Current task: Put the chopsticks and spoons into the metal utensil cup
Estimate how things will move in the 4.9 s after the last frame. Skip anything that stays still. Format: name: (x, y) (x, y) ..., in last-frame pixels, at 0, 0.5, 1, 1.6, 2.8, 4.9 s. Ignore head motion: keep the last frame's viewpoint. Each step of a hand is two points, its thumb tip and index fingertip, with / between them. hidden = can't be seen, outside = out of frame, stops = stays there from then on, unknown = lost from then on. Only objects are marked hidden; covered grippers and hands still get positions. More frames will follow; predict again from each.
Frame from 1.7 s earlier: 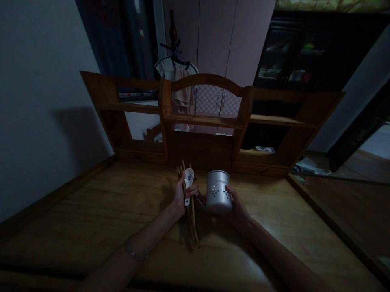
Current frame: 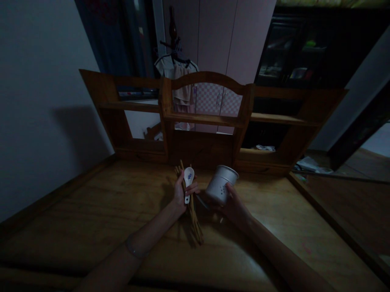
perforated metal utensil cup: (221, 185) (217, 190) (217, 191) (213, 199) (211, 203) (224, 187)
right hand: (225, 184)/(215, 184) (218, 193)/(213, 184) (217, 198)/(213, 184) (211, 219)/(210, 191) (209, 222)/(210, 194) (225, 191)/(227, 179)

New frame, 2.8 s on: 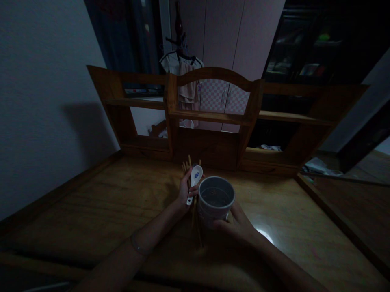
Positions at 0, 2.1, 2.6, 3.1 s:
perforated metal utensil cup: (216, 203) (229, 186) (183, 166) (157, 161)
bunch of wooden chopsticks and spoons: (193, 195) hidden (109, 187) (109, 187)
right hand: (214, 221)/(215, 193) (231, 190)/(232, 179) (182, 179)/(190, 161) (156, 165)/(161, 164)

